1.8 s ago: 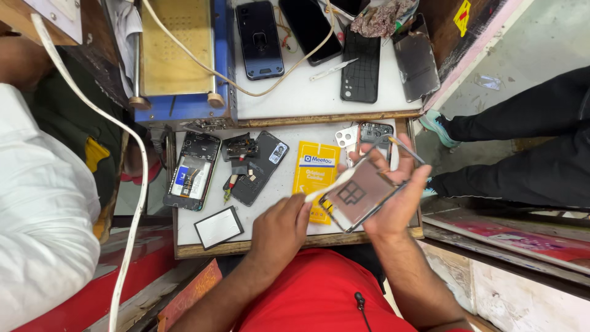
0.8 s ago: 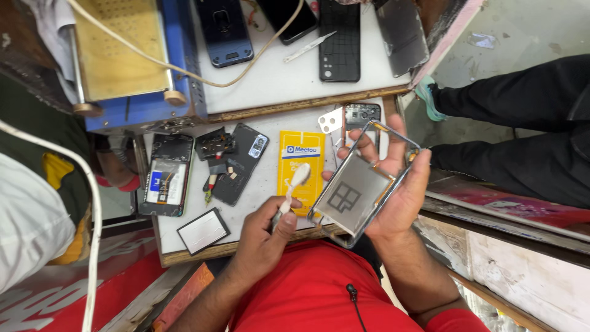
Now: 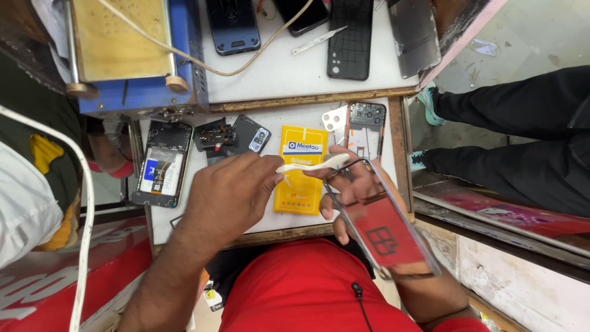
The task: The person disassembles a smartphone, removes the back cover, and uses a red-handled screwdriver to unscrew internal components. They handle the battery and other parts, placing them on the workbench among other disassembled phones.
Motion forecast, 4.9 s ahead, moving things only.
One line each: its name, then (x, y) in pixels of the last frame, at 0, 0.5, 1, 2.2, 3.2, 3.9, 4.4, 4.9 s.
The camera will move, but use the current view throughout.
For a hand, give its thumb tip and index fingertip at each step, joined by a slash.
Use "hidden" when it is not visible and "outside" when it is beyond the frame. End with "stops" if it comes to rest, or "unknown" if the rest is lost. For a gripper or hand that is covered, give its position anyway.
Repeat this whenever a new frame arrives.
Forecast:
white toothbrush: (300, 167) (263, 180) (279, 180) (350, 84) (401, 21) stops
phone mid-frame with metal plate: (380, 219) (328, 221) (325, 222) (354, 212) (307, 194) (288, 195) (311, 214) (324, 210)
left hand: (278, 178)/(276, 164) (259, 192)/(257, 182) (275, 188)/(269, 184) (336, 108)/(340, 78) (270, 214)/(320, 187) (242, 229)/(306, 199) (271, 281)/(313, 201) (291, 288)/(310, 204)
right hand: (381, 156)/(328, 148) (360, 191)/(313, 172) (339, 174)/(299, 171) (379, 172)/(338, 155) (385, 175)/(391, 135) outside (351, 173)/(356, 132) (353, 172)/(359, 133)

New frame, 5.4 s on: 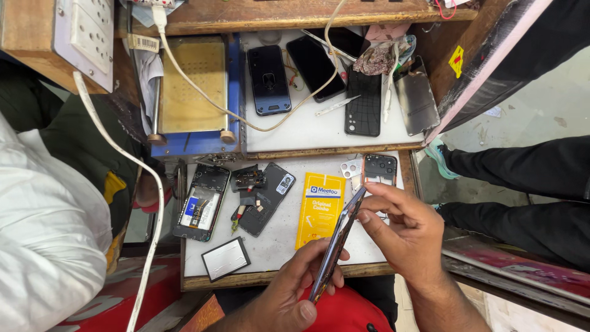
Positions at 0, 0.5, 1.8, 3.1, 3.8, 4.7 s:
phone mid-frame with metal plate: (337, 243) (322, 245) (429, 300) hidden (374, 267) (363, 240)
left hand: (304, 307)/(328, 241) (273, 268)/(336, 252) (335, 310)/(367, 274) (256, 299)/(264, 274) (293, 274)/(311, 242) (283, 257)/(293, 219)
right hand: (363, 216)/(369, 185) (367, 225)/(374, 194) (530, 290)/(483, 228) (457, 285)/(431, 253) (432, 249)/(425, 234) (424, 219)/(407, 185)

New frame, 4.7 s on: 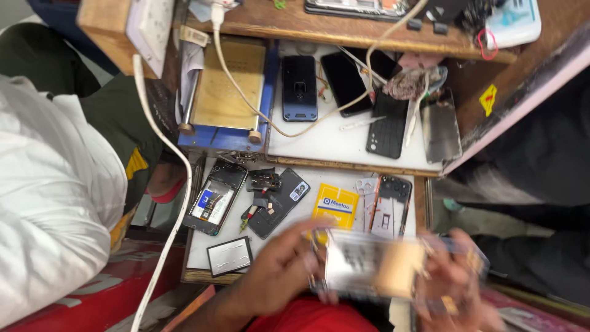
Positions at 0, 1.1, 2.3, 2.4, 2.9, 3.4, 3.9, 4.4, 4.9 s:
phone mid-frame with metal plate: (396, 267) (366, 247) (333, 235) (335, 236) (342, 240) (357, 243) (362, 252) (372, 245) (380, 248)
left hand: (316, 265)/(332, 230) (347, 278)/(353, 247) (318, 267)/(336, 243) (319, 271)/(336, 242) (327, 281)/(339, 248) (336, 287)/(346, 253) (331, 258)/(350, 257) (352, 272)/(357, 248) (290, 235)/(290, 222)
right hand: (461, 261)/(447, 223) (369, 255)/(376, 224) (358, 267)/(357, 246) (357, 267)/(357, 246) (357, 265)/(358, 244) (365, 244)/(365, 235) (371, 260)/(369, 249) (374, 271)/(372, 228) (412, 247)/(373, 222)

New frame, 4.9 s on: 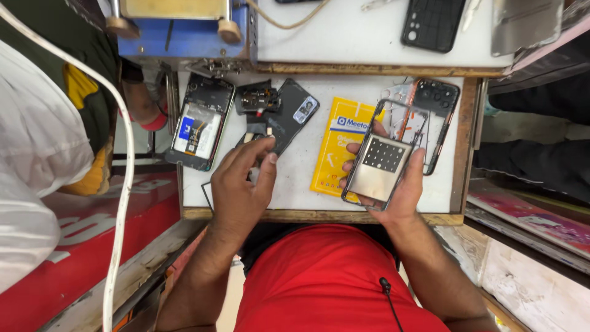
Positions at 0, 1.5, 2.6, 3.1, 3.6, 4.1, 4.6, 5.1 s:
left hand: (271, 157)/(269, 139) (342, 168)/(343, 178) (344, 166)/(346, 175) (346, 167)/(351, 171) (342, 171)/(351, 165) (340, 173)/(349, 171) (336, 176)/(348, 172) (335, 173)/(347, 176)
right hand: (426, 149)/(375, 124) (373, 158)/(367, 116) (376, 154)/(378, 112) (378, 154)/(381, 110) stops

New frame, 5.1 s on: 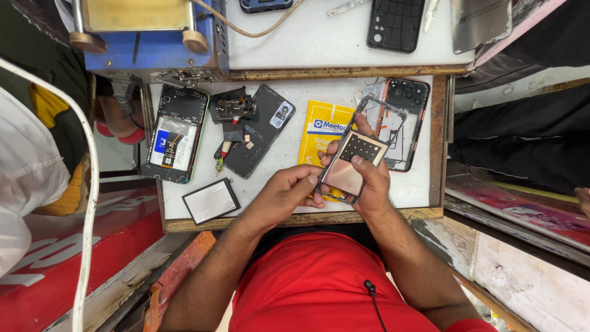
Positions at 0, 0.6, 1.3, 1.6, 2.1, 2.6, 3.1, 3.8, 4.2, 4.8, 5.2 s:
phone mid-frame with metal plate: (360, 152) (362, 152) (362, 152) (362, 152) (364, 149) (365, 151) (357, 155) (351, 159) (350, 133) (324, 29) (324, 29)
left hand: (315, 179)/(327, 181) (319, 181)/(325, 177) (328, 169)/(327, 178) (321, 184)/(333, 176) (318, 189)/(330, 175) (321, 187)/(324, 178) (319, 179)/(325, 176) (308, 184)/(320, 173) (308, 163)/(317, 150) (336, 83)/(330, 81) (542, 269)/(551, 200)
right hand: (354, 160)/(356, 117) (353, 160)/(355, 118) (354, 159)/(357, 117) (360, 158)/(360, 116) (362, 155)/(363, 116) (360, 158)/(362, 117) (353, 161)/(356, 121) (350, 169)/(348, 122) (378, 158)/(381, 107) outside outside

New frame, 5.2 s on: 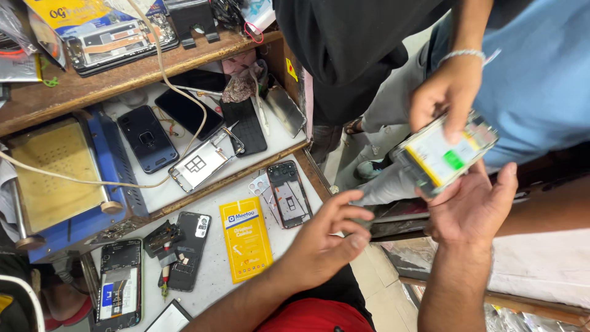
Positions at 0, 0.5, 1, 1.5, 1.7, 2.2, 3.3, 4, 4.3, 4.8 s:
phone mid-frame with metal plate: (207, 160) (207, 160) (207, 160) (207, 160) (207, 160) (214, 161) (214, 268) (256, 241) stops
opened phone with yellow-edged battery and green sticker: (444, 153) (348, 194) (276, 254) (267, 254) (268, 249) (268, 245) (265, 246) (264, 237) stops
left hand: (362, 239)/(357, 195) (326, 211)/(324, 198) (271, 289)/(266, 273) (238, 276)/(256, 263) (249, 268)/(260, 259) (213, 189)/(203, 161) (203, 273)/(226, 255) (273, 264)/(234, 239) (277, 261)/(239, 238) (277, 260)/(248, 234)
right hand: (514, 168)/(463, 140) (363, 198)/(367, 172) (289, 233)/(258, 230) (278, 224)/(246, 225) (272, 233)/(245, 232) (272, 221)/(248, 223) (274, 222)/(244, 227) (281, 215)/(245, 220) stops

